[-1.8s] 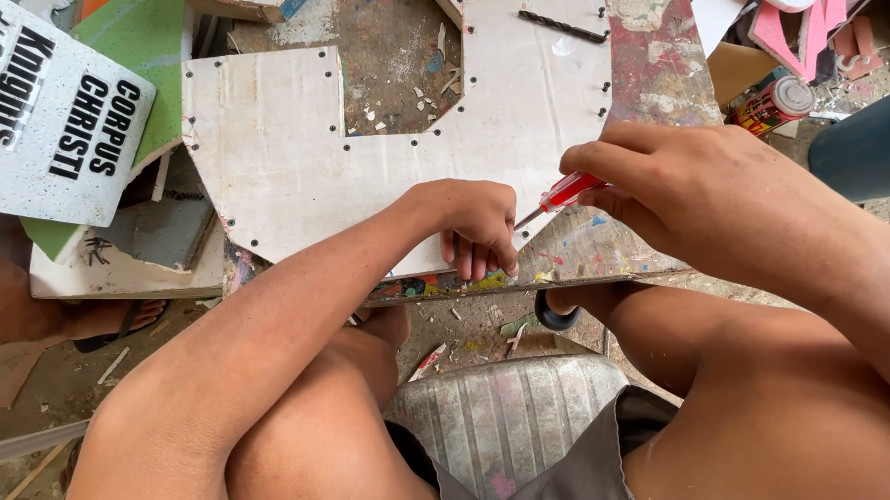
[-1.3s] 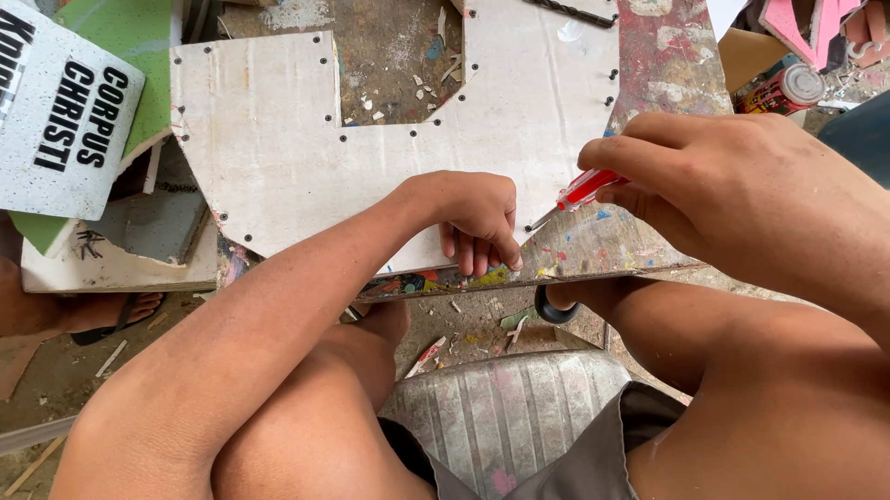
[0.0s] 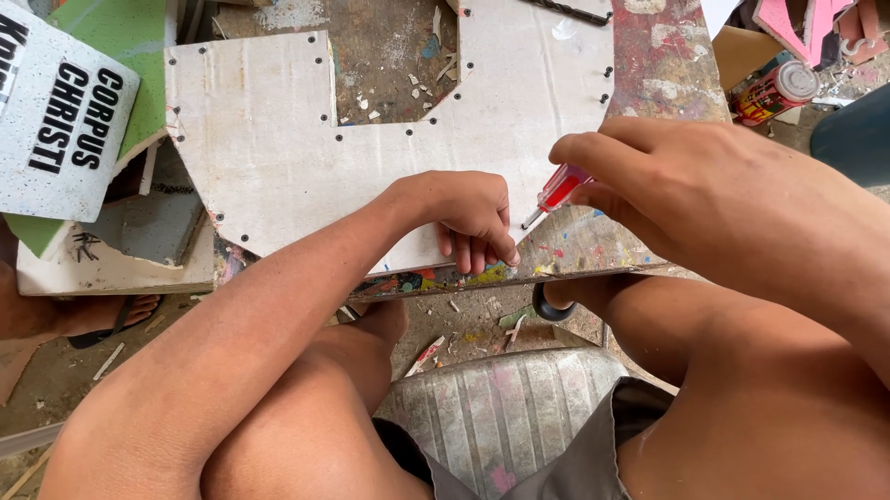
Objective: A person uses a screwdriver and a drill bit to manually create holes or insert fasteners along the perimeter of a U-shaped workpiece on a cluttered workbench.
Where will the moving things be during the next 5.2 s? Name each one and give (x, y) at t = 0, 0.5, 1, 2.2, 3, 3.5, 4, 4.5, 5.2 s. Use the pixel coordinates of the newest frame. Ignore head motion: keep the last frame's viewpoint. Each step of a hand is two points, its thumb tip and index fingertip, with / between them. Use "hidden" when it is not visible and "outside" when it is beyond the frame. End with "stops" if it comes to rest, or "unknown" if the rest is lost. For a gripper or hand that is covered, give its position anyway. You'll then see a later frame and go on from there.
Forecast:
left hand: (515, 266)/(487, 263) (516, 265)/(487, 263) (516, 264)/(487, 263) (517, 265)/(487, 265) (518, 263)/(488, 266) (518, 261)/(490, 262) (520, 261)/(490, 263) (519, 261)/(490, 260) (534, 216)/(534, 225)
right hand: (601, 200)/(582, 164) (585, 184)/(630, 167) (581, 158)/(660, 178) (595, 201)/(584, 167) (596, 199)/(624, 178) (564, 176)/(636, 194) (577, 214)/(626, 169) (563, 175)/(634, 189) (599, 204)/(607, 178)

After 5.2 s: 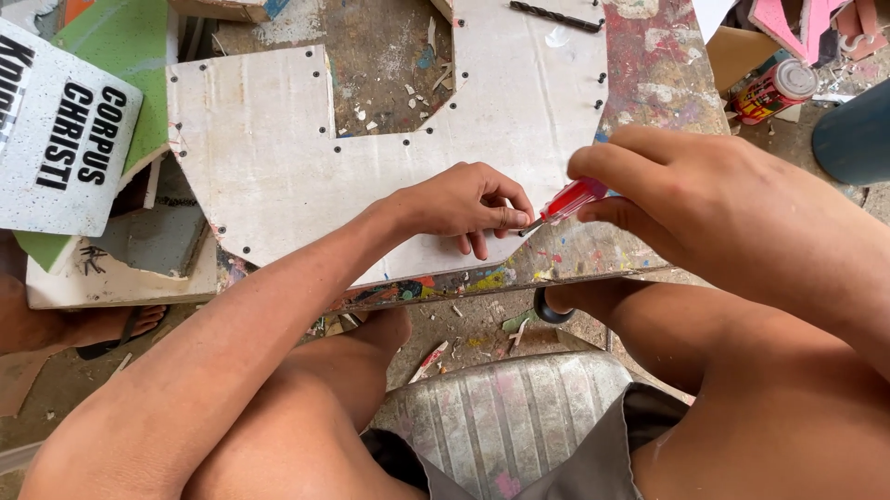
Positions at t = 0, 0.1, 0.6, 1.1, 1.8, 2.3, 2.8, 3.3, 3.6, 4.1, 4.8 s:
red-handled screwdriver: (570, 199) (570, 196) (556, 200) (564, 196) (574, 180) (589, 192) (572, 180) (576, 193) (584, 189) (584, 159) (503, 169)
left hand: (531, 222)/(531, 231) (531, 222)/(530, 231) (528, 225)/(541, 226) (532, 227)/(537, 233) (583, 225)/(571, 210) (593, 236)/(575, 232) (575, 213)/(588, 209) (560, 221)/(582, 220) (566, 208)/(588, 196) (601, 193)/(582, 168) (523, 224)/(510, 171)
right hand: (592, 211)/(599, 185) (586, 211)/(611, 182) (547, 180)/(618, 181) (562, 207)/(611, 182) (551, 152)/(638, 210) (589, 215)/(616, 174) (592, 175)/(620, 167) (560, 197)/(617, 188) (564, 177)/(640, 203) (599, 124)/(662, 160) (576, 249)/(563, 225)

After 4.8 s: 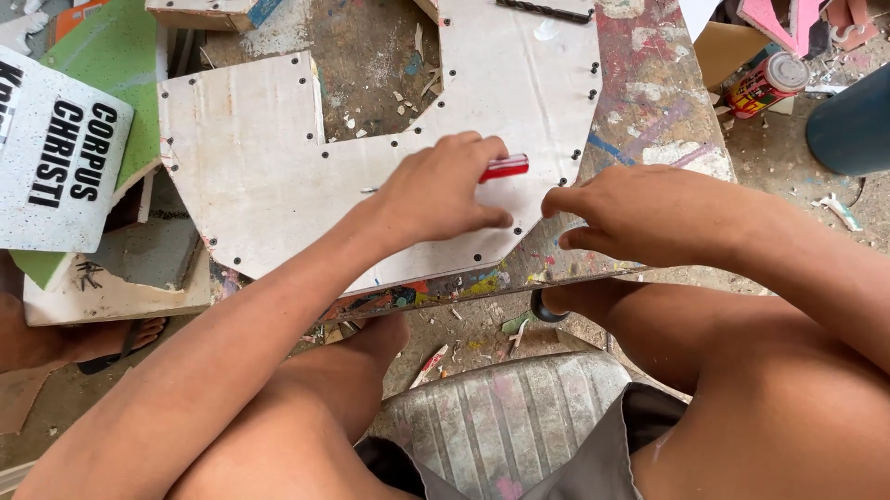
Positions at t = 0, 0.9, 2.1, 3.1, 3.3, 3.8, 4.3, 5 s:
red-handled screwdriver: (489, 169) (522, 189) (608, 138) (594, 178) (603, 180) (613, 189) (619, 188) (608, 204)
white U-shaped workpiece: (382, 167) (382, 167) (382, 167) (417, 194) stops
left hand: (511, 224)/(497, 171) (496, 268)/(512, 177) (514, 222)/(496, 155) (534, 252)/(520, 165) (540, 261)/(519, 164) stops
right hand: (565, 247)/(552, 223) (528, 209)/(531, 243) (651, 66)/(654, 94) (612, 130)/(626, 145) (620, 133)/(632, 147) (633, 141)/(639, 154) (640, 171)/(630, 154) (593, 185)/(685, 211)

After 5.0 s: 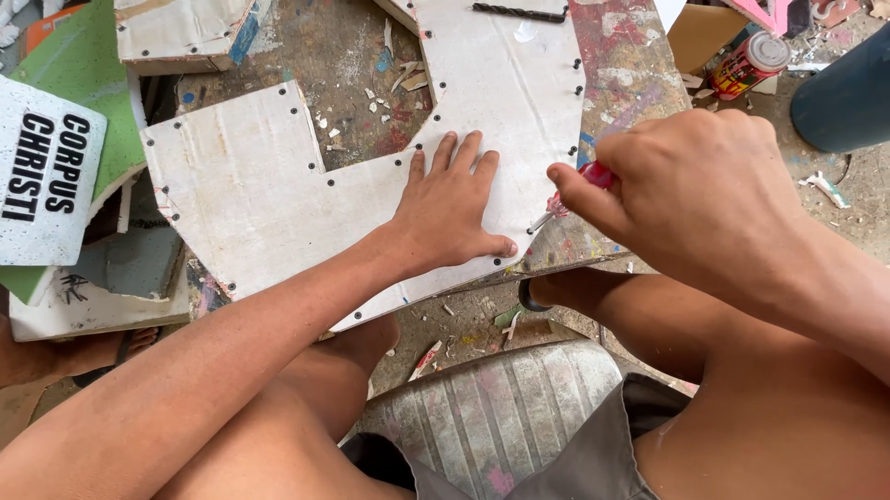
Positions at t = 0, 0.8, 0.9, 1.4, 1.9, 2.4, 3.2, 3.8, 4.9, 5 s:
red-handled screwdriver: (573, 192) (571, 184) (569, 188) (575, 193) (578, 184) (576, 176) (589, 167) (573, 185) (579, 175) (578, 174)
right hand: (557, 173)/(649, 195) (559, 182)/(633, 178) (560, 167)/(643, 188) (583, 201)/(621, 184) (573, 197)/(628, 181) (583, 170)/(612, 148) (574, 174)/(621, 157) (588, 175)/(618, 174) (588, 180)/(605, 147) (570, 179)/(626, 154)

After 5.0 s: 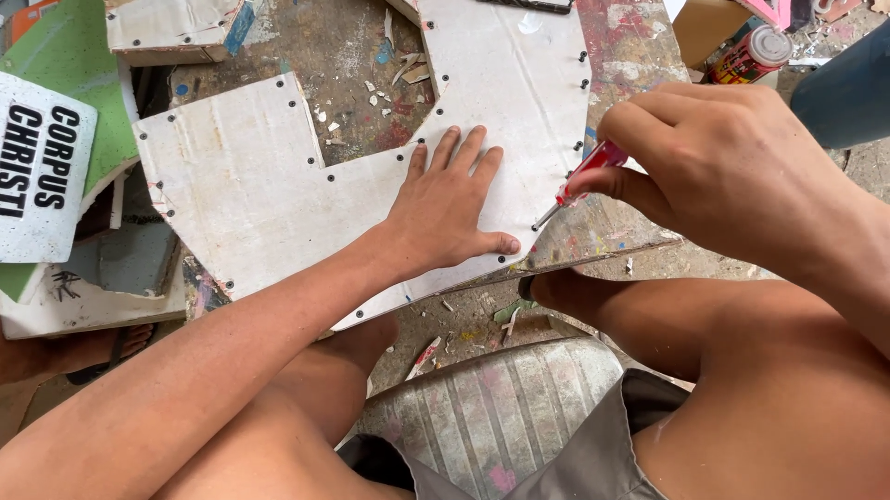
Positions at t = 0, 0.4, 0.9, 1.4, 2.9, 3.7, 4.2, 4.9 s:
red-handled screwdriver: (585, 172) (678, 96) (662, 142) (649, 130) (610, 135) (599, 138) (601, 137) (592, 110)
white U-shaped workpiece: (394, 186) (394, 186) (401, 188) (403, 187) (359, 180) stops
left hand: (519, 252)/(495, 150) (520, 251)/(496, 153) (540, 225)/(496, 160) (543, 254)/(522, 146) (475, 249)/(484, 167) (484, 245)/(477, 167) (496, 248)/(479, 170) (493, 243)/(477, 174)
right hand: (577, 177)/(635, 151) (715, 35)/(768, 80) (661, 138)/(713, 135) (651, 129)/(647, 119) (614, 115)/(612, 107) (595, 124)/(593, 112) (599, 124)/(594, 114) (607, 97)/(604, 77)

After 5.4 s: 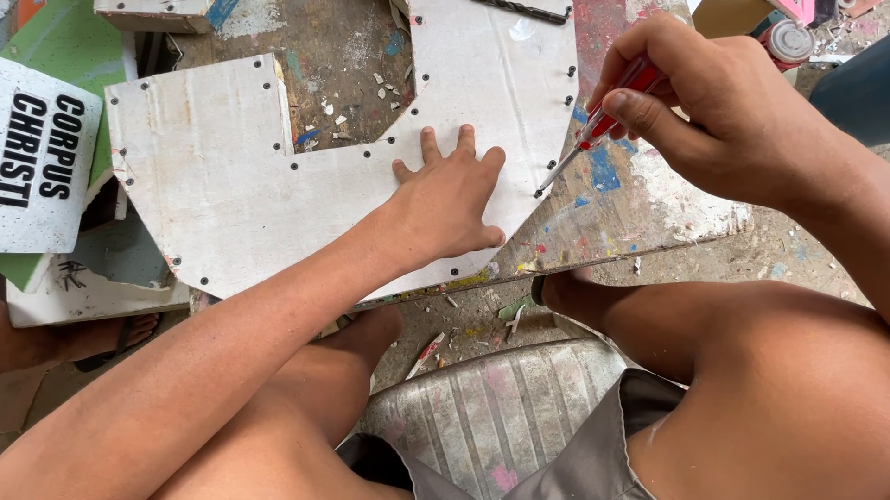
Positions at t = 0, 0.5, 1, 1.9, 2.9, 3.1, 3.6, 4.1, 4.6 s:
red-handled screwdriver: (602, 121) (602, 127) (592, 135) (589, 143) (594, 133) (594, 136) (585, 127) (590, 118) (594, 128)
left hand: (497, 242)/(484, 176) (498, 241)/(483, 177) (493, 206)/(480, 170) (527, 181)/(559, 194) (551, 199)/(551, 192) (555, 202)/(532, 177) (569, 198)/(540, 184) (560, 193)/(557, 189) (569, 202)/(534, 178)
right hand: (612, 100)/(609, 88) (617, 111)/(603, 97) (584, 129)/(611, 93) (609, 161)/(592, 110) (597, 122)/(619, 96) (613, 123)/(612, 114) (590, 116)/(604, 78) (604, 137)/(594, 103) (594, 103)/(626, 73)

